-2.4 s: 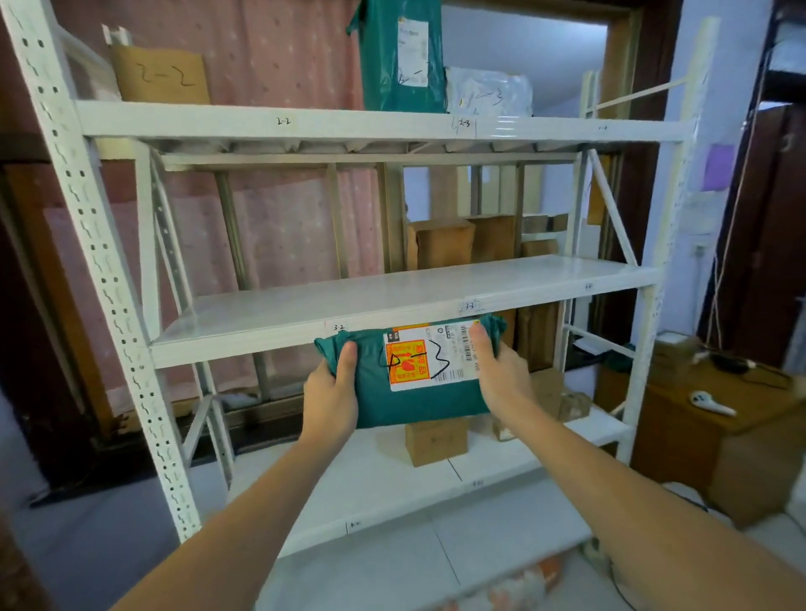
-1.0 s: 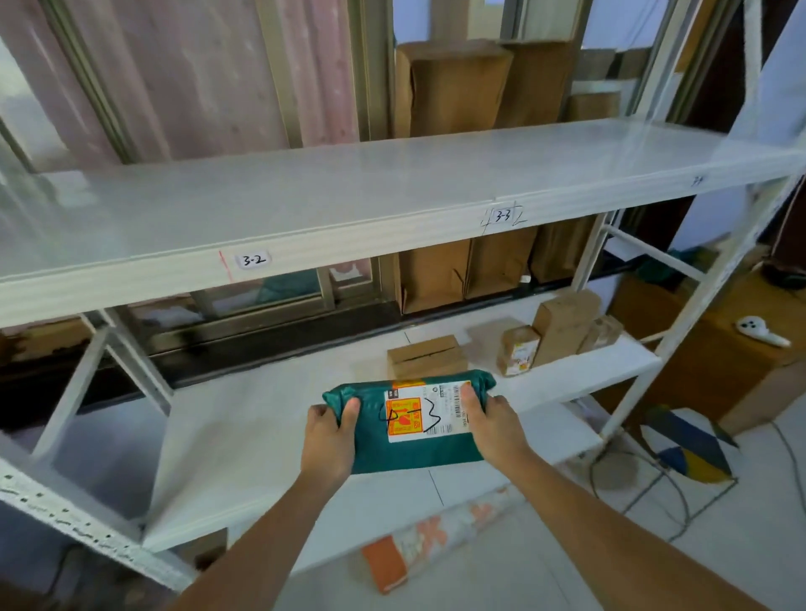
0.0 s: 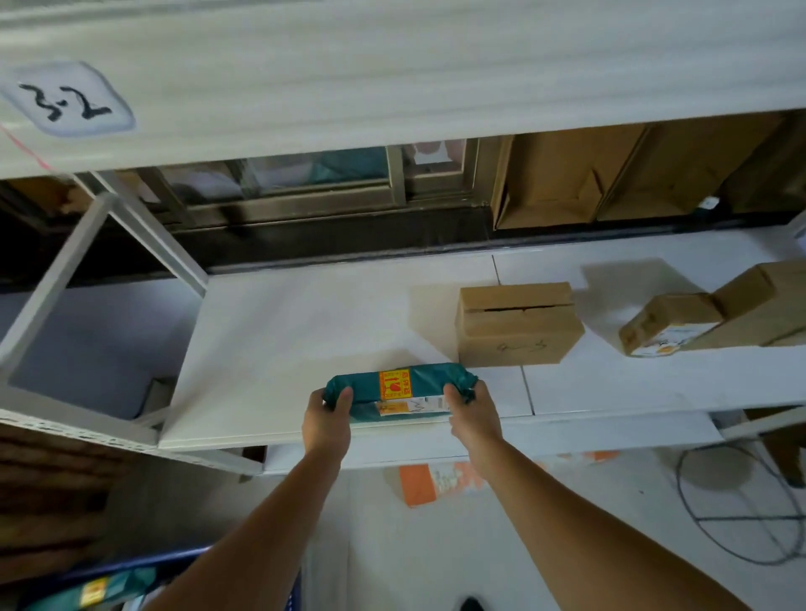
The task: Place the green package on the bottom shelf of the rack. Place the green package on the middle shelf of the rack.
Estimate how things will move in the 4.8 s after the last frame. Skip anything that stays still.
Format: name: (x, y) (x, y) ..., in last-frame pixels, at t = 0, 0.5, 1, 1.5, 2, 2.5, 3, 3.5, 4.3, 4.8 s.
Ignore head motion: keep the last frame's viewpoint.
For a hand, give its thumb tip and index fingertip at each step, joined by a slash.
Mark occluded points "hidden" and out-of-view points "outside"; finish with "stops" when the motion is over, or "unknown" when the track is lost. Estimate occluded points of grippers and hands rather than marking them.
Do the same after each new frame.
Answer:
small green package labeled 4-3: (401, 392) (397, 368) (398, 351) (399, 350) (398, 346) (398, 346) (398, 346) (398, 346) (398, 346) hidden
left hand: (346, 390)/(337, 392) (339, 366)/(332, 370) (341, 343)/(336, 347) (341, 340)/(336, 344) (332, 333)/(309, 326) (342, 430)/(328, 377) outside/(395, 597) outside outside outside
right hand: (445, 386)/(455, 389) (434, 359)/(450, 376) (439, 341)/(444, 364) (441, 345)/(445, 364) (471, 358)/(485, 395) (564, 449)/(585, 395) outside/(792, 565) outside outside outside

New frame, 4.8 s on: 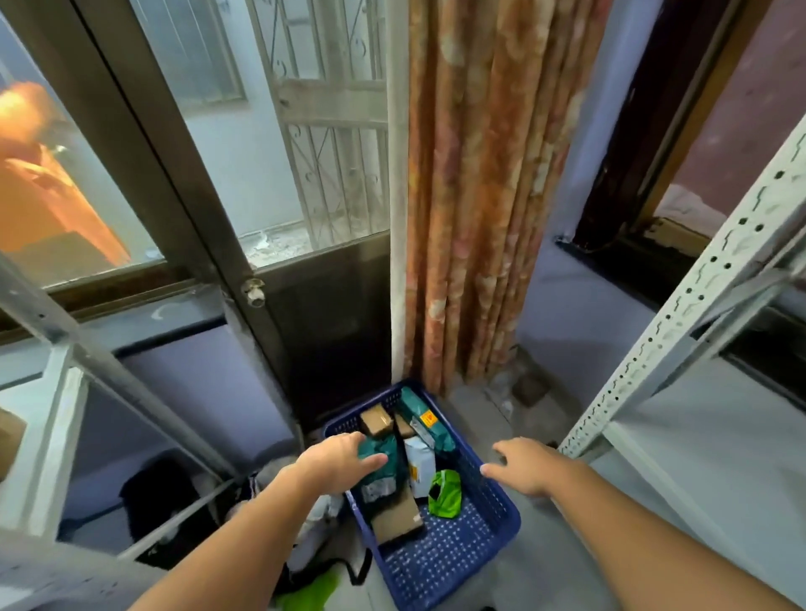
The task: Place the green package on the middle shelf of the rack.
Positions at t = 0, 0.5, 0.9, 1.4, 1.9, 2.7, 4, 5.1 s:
bulky crumpled green package labeled 3-4: (382, 466) (382, 466) (382, 466) (374, 465) (376, 476) (394, 324) outside hidden
left hand: (387, 455)/(361, 438) (388, 424)/(362, 420) (375, 438)/(357, 432) (373, 461)/(357, 435) (376, 467)/(360, 445) (363, 315)/(367, 317) outside unknown
right hand: (482, 467)/(499, 457) (467, 424)/(478, 414) (422, 448)/(436, 442) (394, 471)/(403, 468) (393, 467)/(395, 473) (430, 298)/(411, 316) unknown

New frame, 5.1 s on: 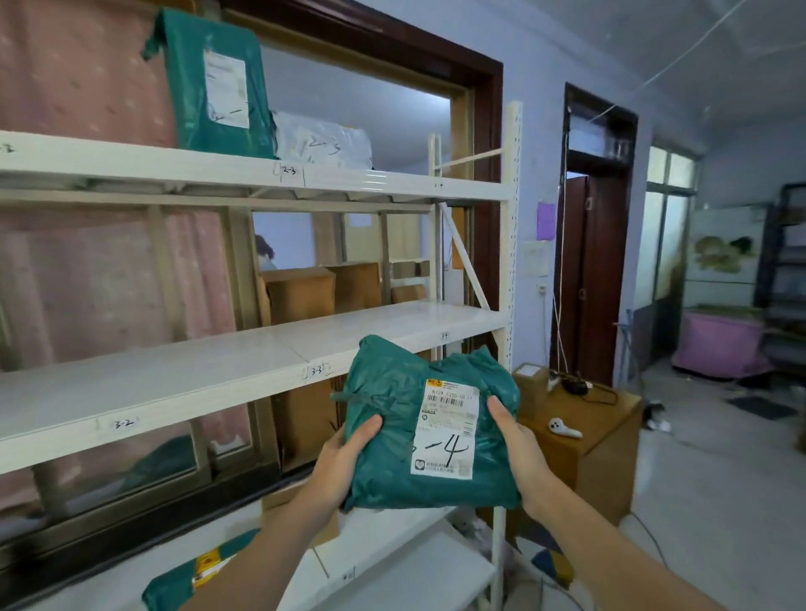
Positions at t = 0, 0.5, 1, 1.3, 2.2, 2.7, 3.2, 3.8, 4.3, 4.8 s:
bulky crumpled green package labeled 3-4: (428, 428) (428, 378) (433, 298) (416, 301) (406, 299) (398, 298) (400, 296) (405, 292) stops
left hand: (386, 418)/(380, 420) (396, 368)/(395, 372) (412, 304)/(403, 299) (392, 306)/(383, 308) (380, 305)/(376, 306) (373, 304)/(371, 304) (378, 303)/(365, 301) (381, 310)/(377, 303) (394, 329)/(366, 326) (354, 368)/(327, 359)
right hand: (486, 400)/(471, 417) (468, 359)/(460, 372) (464, 293)/(458, 299) (439, 293)/(435, 300) (423, 299)/(422, 305) (416, 299)/(415, 307) (416, 297)/(415, 301) (439, 302)/(440, 300) (451, 319)/(448, 313) (407, 337)/(400, 332)

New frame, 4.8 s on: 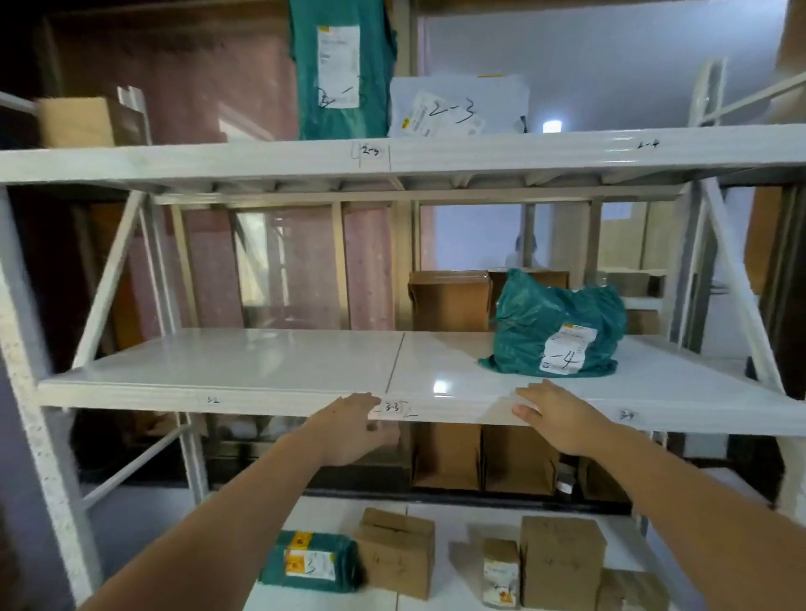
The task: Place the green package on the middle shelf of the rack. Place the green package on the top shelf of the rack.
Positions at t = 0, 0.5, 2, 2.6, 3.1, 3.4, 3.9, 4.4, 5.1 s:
left hand: (397, 429)/(383, 401) outside outside outside outside outside outside outside outside
right hand: (515, 404)/(517, 389) (167, 565)/(182, 536) outside outside outside outside outside outside outside

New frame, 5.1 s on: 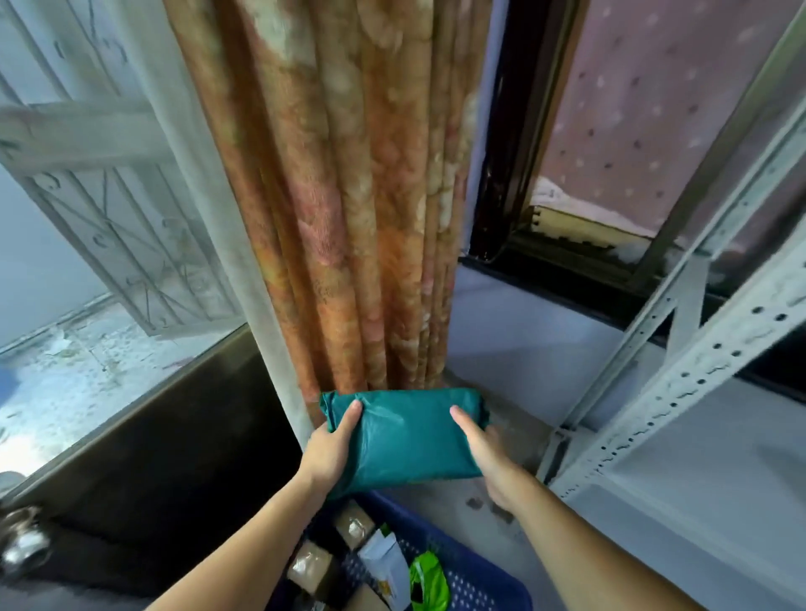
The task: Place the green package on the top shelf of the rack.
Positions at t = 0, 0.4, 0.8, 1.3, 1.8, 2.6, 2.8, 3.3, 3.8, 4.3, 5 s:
long green package labeled 2-4: (405, 437) (547, 343) outside hidden hidden hidden hidden hidden hidden hidden hidden
left hand: (362, 399)/(361, 422) (476, 269)/(474, 312) unknown
right hand: (449, 412)/(457, 419) (678, 302)/(653, 325) unknown

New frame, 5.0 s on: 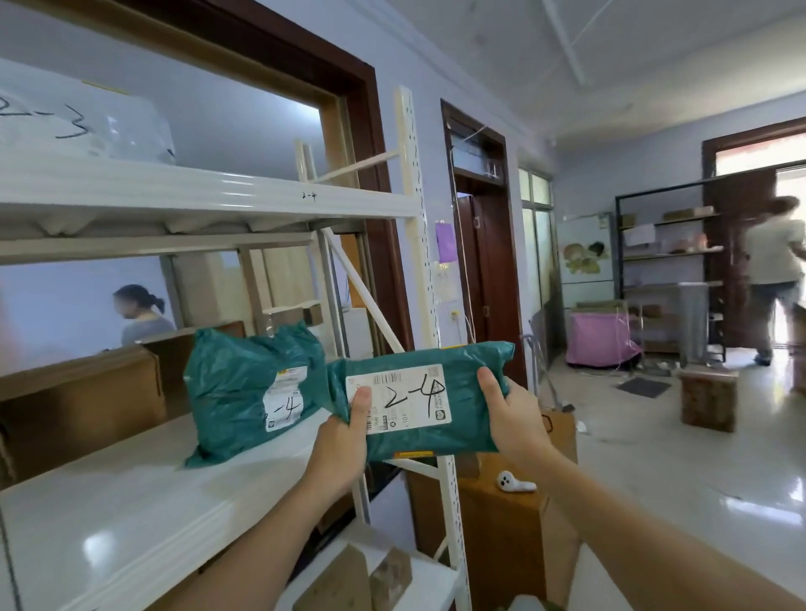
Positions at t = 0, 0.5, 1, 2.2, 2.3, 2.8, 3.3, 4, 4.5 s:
long green package labeled 2-4: (422, 403) (408, 358) (338, 286) (286, 143) (284, 144) (286, 150) (275, 156) stops
left hand: (367, 388)/(384, 404) (374, 350)/(377, 374) (319, 265)/(318, 292) (262, 125)/(235, 158) (261, 127)/(232, 151) (265, 166)/(244, 166) (251, 172)/(242, 171) (235, 158)/(224, 167) (244, 141)/(229, 155)
right hand: (480, 366)/(473, 388) (449, 325)/(439, 341) (383, 259)/(371, 278) (340, 143)/(333, 155) (339, 146)/(334, 157) (327, 173)/(331, 162) (310, 183)/(317, 175) (310, 168)/(333, 177) (350, 180)/(356, 194)

